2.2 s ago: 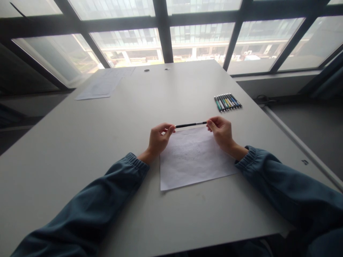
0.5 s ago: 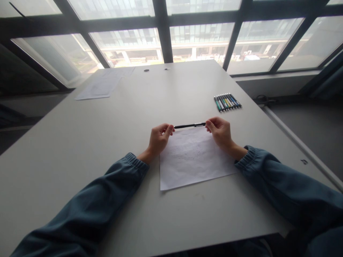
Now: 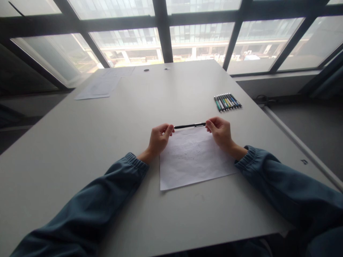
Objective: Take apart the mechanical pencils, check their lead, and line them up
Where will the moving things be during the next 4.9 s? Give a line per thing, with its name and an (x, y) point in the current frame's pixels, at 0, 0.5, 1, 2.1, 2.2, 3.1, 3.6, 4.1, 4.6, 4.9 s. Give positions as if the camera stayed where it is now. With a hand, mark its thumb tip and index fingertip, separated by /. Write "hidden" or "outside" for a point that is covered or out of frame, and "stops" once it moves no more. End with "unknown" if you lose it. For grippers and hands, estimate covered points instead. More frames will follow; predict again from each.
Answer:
left hand: (174, 125)/(174, 134) (173, 125)/(173, 135) (173, 125)/(172, 136) (172, 124)/(169, 138) (172, 124)/(169, 138) (173, 125)/(169, 141) (172, 124)/(175, 131) (177, 129)/(177, 126) (177, 130)/(176, 134) (176, 130)/(174, 137)

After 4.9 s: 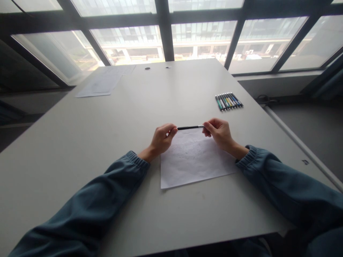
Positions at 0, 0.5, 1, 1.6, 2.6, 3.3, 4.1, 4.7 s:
left hand: (178, 129)/(175, 135) (176, 126)/(173, 138) (180, 129)/(177, 121) (179, 127)/(177, 127) (177, 126)/(176, 138) (182, 131)/(177, 121) (180, 129)/(178, 123) (179, 128)/(179, 127)

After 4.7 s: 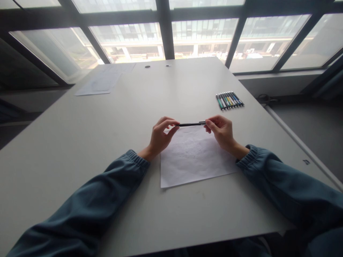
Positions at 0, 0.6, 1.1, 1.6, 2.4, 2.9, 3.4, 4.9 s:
black mechanical pencil: (192, 124) (191, 125) (190, 125) (193, 125) (196, 125) (197, 125) (209, 119) (192, 127)
thin pencil lead: hidden hidden hidden hidden hidden hidden (185, 126) (192, 140)
small metal pencil tip: hidden hidden hidden (177, 128) (181, 129) (183, 129) (179, 128) (187, 140)
left hand: (179, 126)/(179, 125) (177, 125)/(176, 130) (174, 124)/(174, 134) (176, 124)/(177, 133) (181, 128)/(181, 129) (184, 131)/(183, 130) (181, 128)/(180, 129) (188, 140)/(186, 141)
right hand: (206, 121)/(208, 123) (204, 124)/(204, 121) (203, 126)/(203, 124) (206, 122)/(206, 124) (208, 119)/(209, 121) (210, 118)/(210, 120) (222, 112)/(220, 117) (202, 128)/(201, 127)

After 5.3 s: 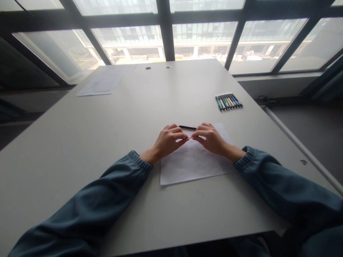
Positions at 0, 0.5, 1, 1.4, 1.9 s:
thin pencil lead: (190, 138) (189, 131) (190, 133) stops
small metal pencil tip: (187, 138) (180, 128) (180, 131) stops
left hand: (188, 139)/(187, 140) (180, 129)/(182, 126) (179, 132)/(182, 131) (178, 132)/(181, 132) (176, 131)/(179, 130)
right hand: (192, 138)/(192, 139) (199, 131)/(198, 135) (200, 131)/(198, 135) (200, 131)/(198, 135) (205, 130)/(198, 134)

